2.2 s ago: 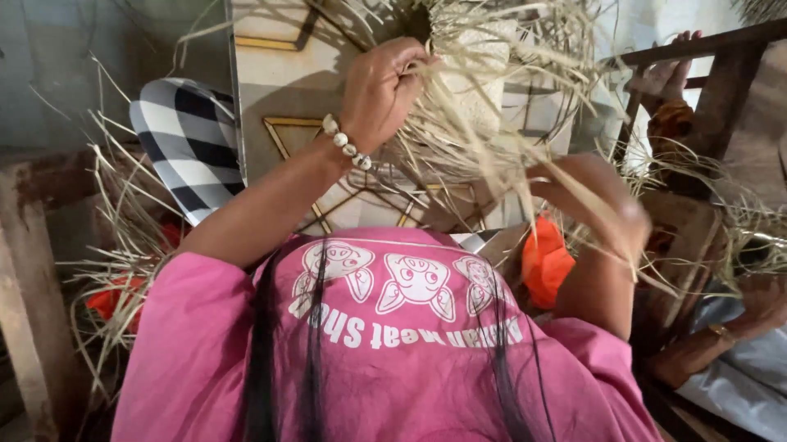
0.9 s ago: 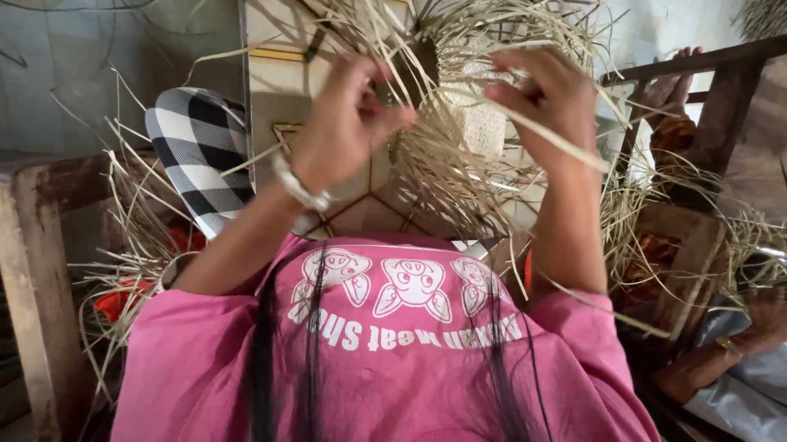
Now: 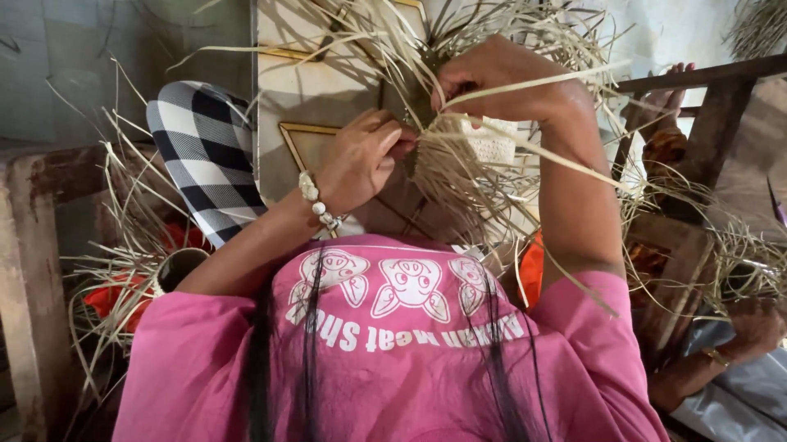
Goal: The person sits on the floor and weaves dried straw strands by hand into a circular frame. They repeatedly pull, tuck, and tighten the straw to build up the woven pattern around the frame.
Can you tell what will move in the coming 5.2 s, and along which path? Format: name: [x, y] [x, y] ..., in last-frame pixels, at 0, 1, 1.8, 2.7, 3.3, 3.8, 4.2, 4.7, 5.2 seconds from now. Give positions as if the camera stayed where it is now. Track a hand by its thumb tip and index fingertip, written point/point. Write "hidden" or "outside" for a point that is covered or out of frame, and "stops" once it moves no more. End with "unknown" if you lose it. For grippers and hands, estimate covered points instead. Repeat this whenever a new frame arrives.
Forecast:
partly woven straw basket with loose strands: [465, 133] [474, 144] [470, 145] [472, 141] [480, 131] [481, 132] [481, 130] [489, 136] [486, 136]
left hand: [392, 150]/[410, 142] [421, 153]/[397, 183] [439, 153]/[423, 177] [436, 150]/[438, 151] [454, 122]/[456, 124] [465, 126]/[460, 142] [457, 135]/[451, 132] [458, 148]/[450, 144] [466, 147]/[460, 142]
right hand: [453, 107]/[444, 110] [459, 126]/[452, 116] [442, 160]/[435, 154] [441, 178]/[441, 173] [422, 232]/[423, 224] [530, 216]/[532, 220] [487, 153]/[491, 152] [499, 135]/[500, 127] [498, 131]/[498, 133]

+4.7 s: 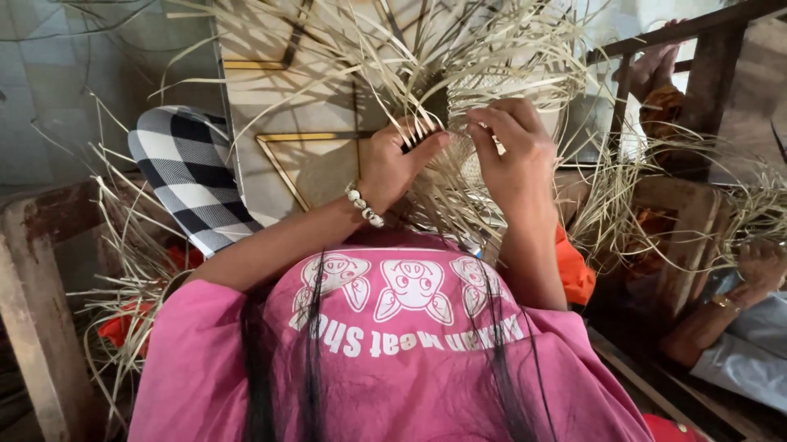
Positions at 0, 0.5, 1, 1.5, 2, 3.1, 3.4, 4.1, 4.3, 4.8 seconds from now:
partly woven straw basket with loose strands: [465, 125] [462, 126] [460, 128] [458, 129] [452, 130] [456, 134] [453, 132] [439, 128] [442, 131] [442, 139]
left hand: [437, 141]/[429, 138] [443, 139]/[438, 135] [444, 145]/[436, 140] [445, 147]/[435, 140] [443, 153]/[440, 128] [447, 150]/[432, 141] [457, 140]/[448, 127] [428, 245]/[427, 244] [427, 164]/[430, 157] [409, 154]/[403, 151]
right hand: [473, 124]/[471, 115] [472, 119]/[472, 121] [474, 117]/[474, 99] [461, 114]/[463, 101] [451, 127]/[460, 107] [451, 147]/[475, 130] [464, 129]/[462, 125] [429, 132]/[432, 127] [438, 134]/[432, 133] [426, 143]/[428, 143]

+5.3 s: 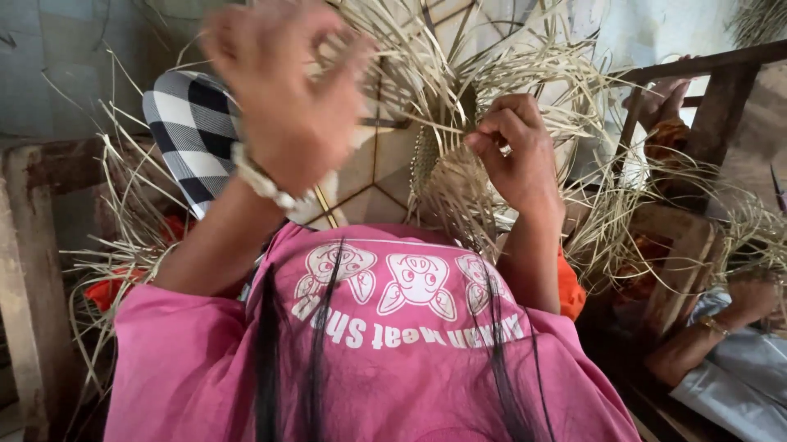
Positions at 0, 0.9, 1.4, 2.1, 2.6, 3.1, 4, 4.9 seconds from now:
partly woven straw basket with loose strands: [467, 138] [473, 136] [489, 139] [472, 148] [464, 145] [466, 133] [479, 128] [482, 130]
left hand: [369, 32]/[345, 37] outside [456, 144]/[427, 166] [406, 165]/[414, 163] [404, 160]/[425, 164] [403, 159]/[419, 151] [417, 161]/[434, 150] [447, 163]/[444, 154]
right hand: [469, 133]/[484, 134] [473, 137]/[480, 134] [442, 211]/[415, 213] [453, 126]/[450, 123] [445, 127]/[441, 120] [446, 110]/[448, 106] [449, 193]/[446, 167] [547, 154]/[564, 121]

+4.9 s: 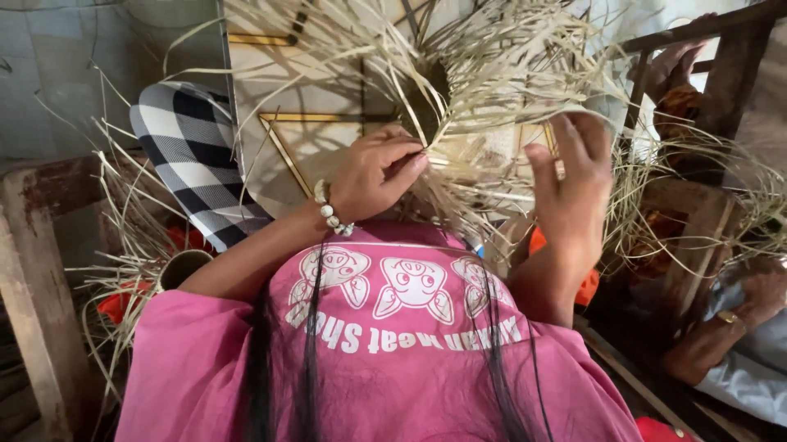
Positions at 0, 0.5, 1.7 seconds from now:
left hand: [431, 158]/[428, 149] [430, 164]/[430, 158] [428, 164]/[432, 169]
right hand: [533, 141]/[549, 104] [450, 187]/[447, 174] [448, 165]/[451, 172]

